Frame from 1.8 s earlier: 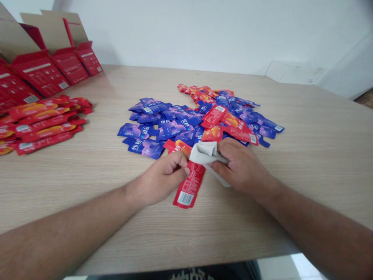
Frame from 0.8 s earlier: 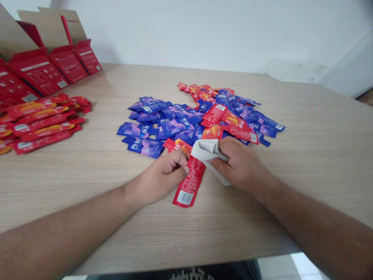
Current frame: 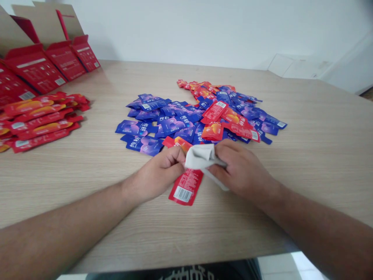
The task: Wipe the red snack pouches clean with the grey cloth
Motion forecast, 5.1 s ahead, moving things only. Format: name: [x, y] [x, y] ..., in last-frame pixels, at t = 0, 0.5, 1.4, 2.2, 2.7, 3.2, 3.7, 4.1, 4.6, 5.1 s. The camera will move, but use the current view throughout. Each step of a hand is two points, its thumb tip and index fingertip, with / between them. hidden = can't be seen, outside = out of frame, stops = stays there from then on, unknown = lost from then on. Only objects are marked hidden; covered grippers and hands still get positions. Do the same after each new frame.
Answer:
grey cloth: [202, 159] [221, 156] [215, 165] [206, 153] [200, 165] [205, 154] [198, 167] [200, 163] [202, 160] [194, 184]
red snack pouch: [188, 184] [180, 163] [198, 175] [195, 181] [192, 191] [192, 184] [192, 190] [192, 188] [192, 186] [193, 165]
left hand: [191, 166]/[183, 169] [186, 155]/[186, 161] [197, 170]/[191, 174] [195, 173]/[189, 174] [194, 177]/[190, 177] [193, 175]/[190, 176] [195, 176]/[191, 175] [194, 176]/[192, 175] [194, 175]/[191, 175] [193, 165]/[184, 168]
right hand: [207, 166]/[209, 163] [218, 149]/[211, 145] [206, 161]/[202, 157] [208, 163]/[214, 162] [206, 166]/[211, 163] [207, 164]/[212, 162] [206, 169]/[210, 166] [206, 168]/[210, 164] [206, 167]/[211, 164] [205, 181]/[206, 178]

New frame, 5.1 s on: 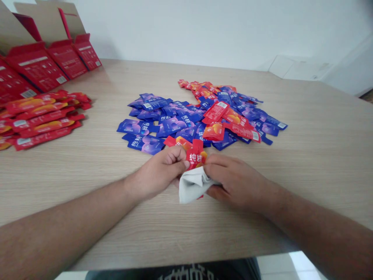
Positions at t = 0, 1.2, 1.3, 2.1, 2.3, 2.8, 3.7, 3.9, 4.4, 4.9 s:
grey cloth: [195, 184] [198, 171] [200, 167] [202, 162] [202, 162] [205, 157] [196, 177] [201, 163] [199, 168] [204, 158]
red snack pouch: [195, 164] [190, 154] [189, 155] [193, 179] [194, 182] [195, 178] [194, 164] [194, 181] [193, 185] [194, 179]
left hand: [195, 164]/[186, 168] [187, 153]/[182, 155] [186, 154]/[182, 154] [194, 162]/[186, 165] [195, 167]/[188, 169] stops
right hand: [206, 180]/[208, 178] [208, 176]/[208, 174] [208, 175]/[210, 173] [207, 171]/[210, 167] [207, 170]/[210, 167] [208, 167]/[214, 164] [206, 177]/[208, 174] [207, 170]/[210, 166] [206, 173]/[209, 168] [207, 168]/[211, 164]

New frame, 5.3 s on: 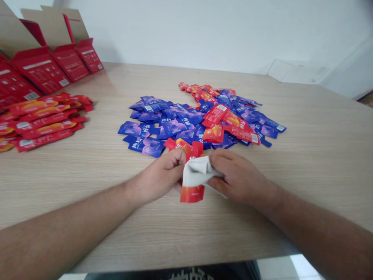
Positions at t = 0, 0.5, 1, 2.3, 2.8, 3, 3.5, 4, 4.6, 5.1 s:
grey cloth: [198, 172] [206, 156] [210, 164] [208, 168] [217, 156] [220, 152] [212, 170] [211, 171] [215, 181] [212, 184]
red snack pouch: [193, 189] [191, 183] [127, 135] hidden hidden hidden hidden hidden hidden hidden
red snack pouch: [182, 146] [182, 146] [182, 146] [182, 146] [182, 146] [182, 146] [186, 158] [185, 161] [185, 159] [189, 178]
left hand: [194, 168]/[186, 169] [194, 173]/[187, 173] [122, 132]/[114, 133] outside [122, 140]/[129, 137] [166, 147]/[173, 140] [173, 145]/[168, 145] [169, 155]/[173, 149] [176, 144]/[178, 140] [191, 150]/[188, 141]
right hand: [206, 177]/[208, 174] [209, 163]/[214, 160] [208, 164]/[217, 165] [207, 168]/[213, 168] [214, 153]/[216, 148] [218, 149]/[217, 140] [207, 162]/[209, 162] [205, 164]/[210, 164] [205, 176]/[204, 170] [204, 179]/[198, 172]

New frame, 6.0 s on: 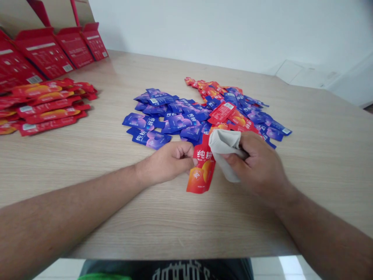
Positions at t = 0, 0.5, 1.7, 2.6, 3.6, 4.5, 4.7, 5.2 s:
grey cloth: [226, 151] [208, 160] [203, 172] [210, 158] [207, 163] [202, 174] [208, 161] [203, 171]
red snack pouch: [202, 166] [199, 178] [197, 188] [199, 177] [197, 180] [198, 170] [197, 178] [198, 171]
right hand: [221, 154]/[221, 149] [215, 168]/[218, 166] [213, 172]/[216, 168] [214, 168]/[217, 165] [213, 172]/[216, 168] [211, 177]/[214, 174] [213, 170]/[216, 167] [212, 176]/[215, 171]

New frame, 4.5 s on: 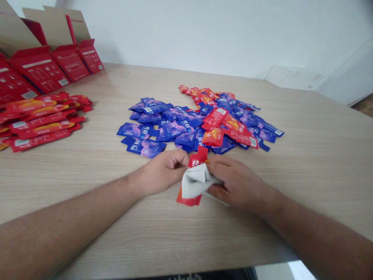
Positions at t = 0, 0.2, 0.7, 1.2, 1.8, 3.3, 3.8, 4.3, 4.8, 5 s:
grey cloth: [197, 181] [202, 167] [197, 178] [201, 170] [199, 176] [204, 166] [205, 164] [202, 170] [206, 162] [201, 171]
red snack pouch: [194, 177] [192, 185] [193, 178] [191, 188] [192, 196] [193, 190] [194, 189] [193, 192] [194, 187] [192, 193]
left hand: [194, 170]/[187, 174] [194, 171]/[187, 174] [194, 171]/[187, 174] [194, 173]/[186, 177] [196, 182]/[192, 182] [195, 179]/[190, 181] stops
right hand: [206, 184]/[209, 180] [207, 177]/[211, 173] [206, 182]/[209, 178] [207, 176]/[211, 172] [207, 177]/[211, 174] [208, 173]/[213, 170] [208, 172]/[213, 169] [208, 174]/[212, 171] [208, 171]/[214, 169] [208, 174]/[212, 171]

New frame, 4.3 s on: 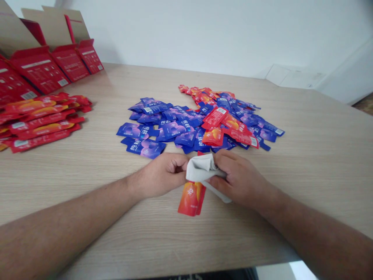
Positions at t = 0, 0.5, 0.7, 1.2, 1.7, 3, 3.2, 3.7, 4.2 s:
grey cloth: [202, 170] [206, 162] [201, 171] [206, 162] [201, 172] [203, 167] [205, 164] [201, 172] [205, 164]

